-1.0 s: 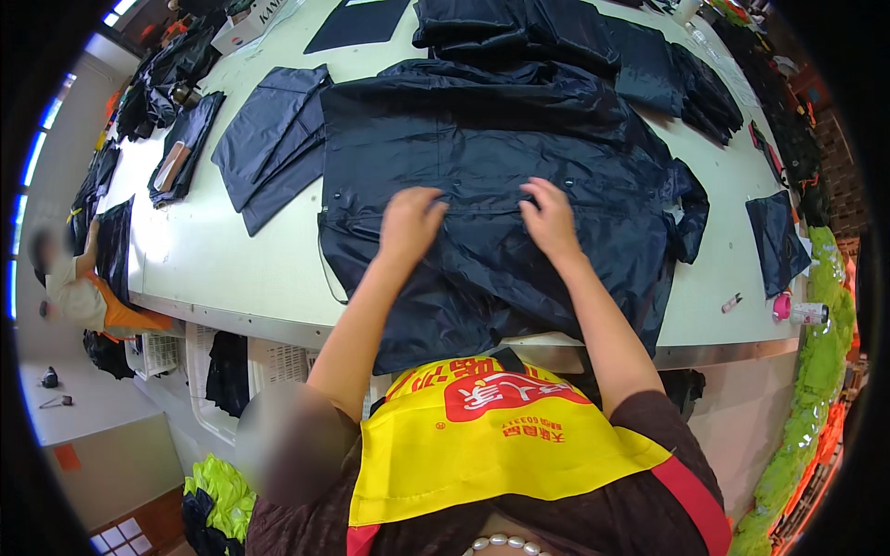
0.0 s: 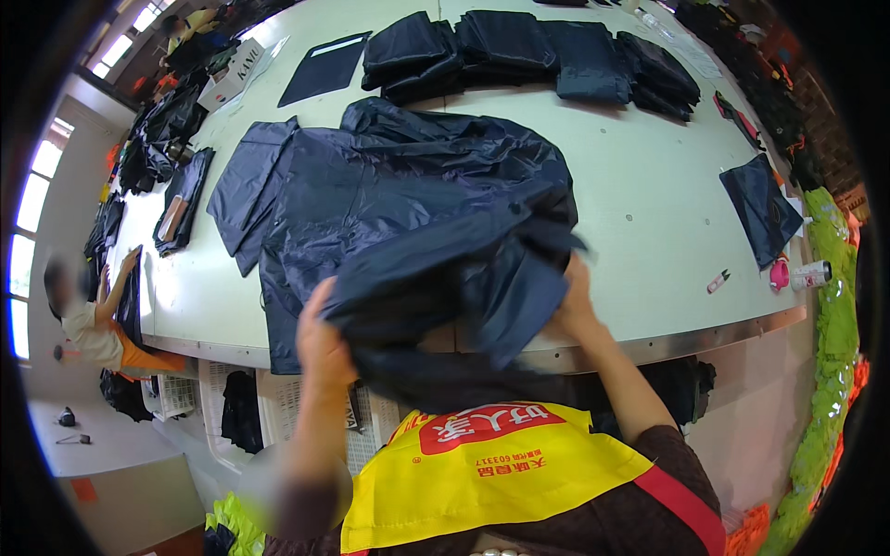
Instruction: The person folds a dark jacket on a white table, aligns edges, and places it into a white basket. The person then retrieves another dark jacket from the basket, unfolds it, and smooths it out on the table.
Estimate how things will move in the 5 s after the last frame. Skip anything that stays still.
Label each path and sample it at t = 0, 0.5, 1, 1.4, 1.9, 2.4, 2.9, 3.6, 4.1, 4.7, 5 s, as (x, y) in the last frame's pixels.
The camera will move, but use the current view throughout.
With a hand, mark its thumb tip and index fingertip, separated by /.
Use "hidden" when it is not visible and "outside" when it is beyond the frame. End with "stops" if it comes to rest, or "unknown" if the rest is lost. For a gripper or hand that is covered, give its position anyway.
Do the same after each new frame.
dark navy jacket: (424, 243) (301, 350) (449, 220) (467, 224) (440, 228) (453, 213) (459, 217) (451, 219) (461, 240) (434, 229) (415, 242)
left hand: (344, 304)/(349, 278) (100, 373)/(103, 363) outside (412, 269)/(394, 233) (339, 281)/(322, 257) (358, 246)/(337, 221) (503, 255)/(505, 230) (513, 279)/(514, 236) (550, 332)/(564, 306) (382, 345)/(373, 320) (287, 290)/(286, 295)
right hand: (532, 295)/(550, 251) (471, 341)/(452, 318) (686, 366)/(674, 316) (638, 308)/(660, 299) (634, 247)/(641, 244) (600, 175)/(614, 158) (555, 377)/(587, 335) (680, 326)/(668, 313) (594, 362)/(593, 349) (591, 253)/(599, 245) (576, 270)/(583, 264)

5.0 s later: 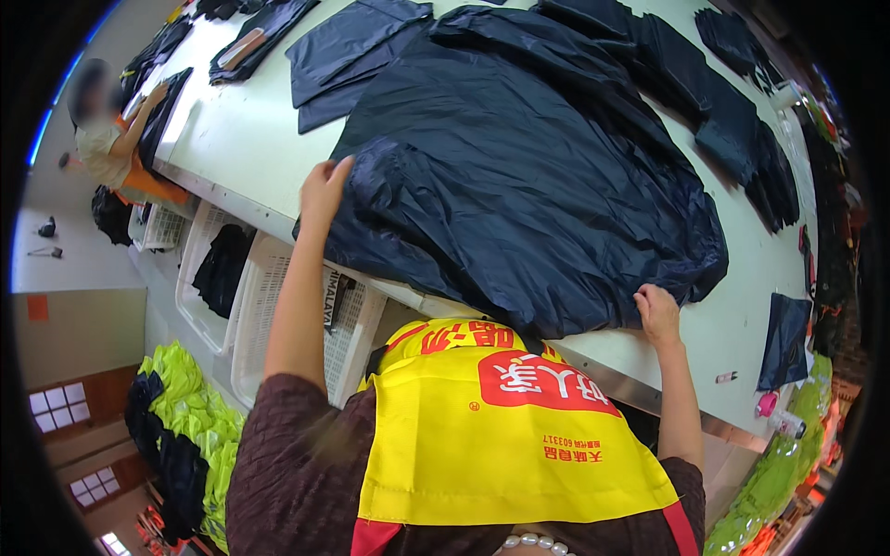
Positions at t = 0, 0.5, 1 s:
left hand: (349, 166)/(341, 171) (318, 216)/(324, 207) (336, 155)/(345, 163)
right hand: (635, 297)/(642, 295) (651, 280)/(655, 283) (536, 325)/(562, 271)

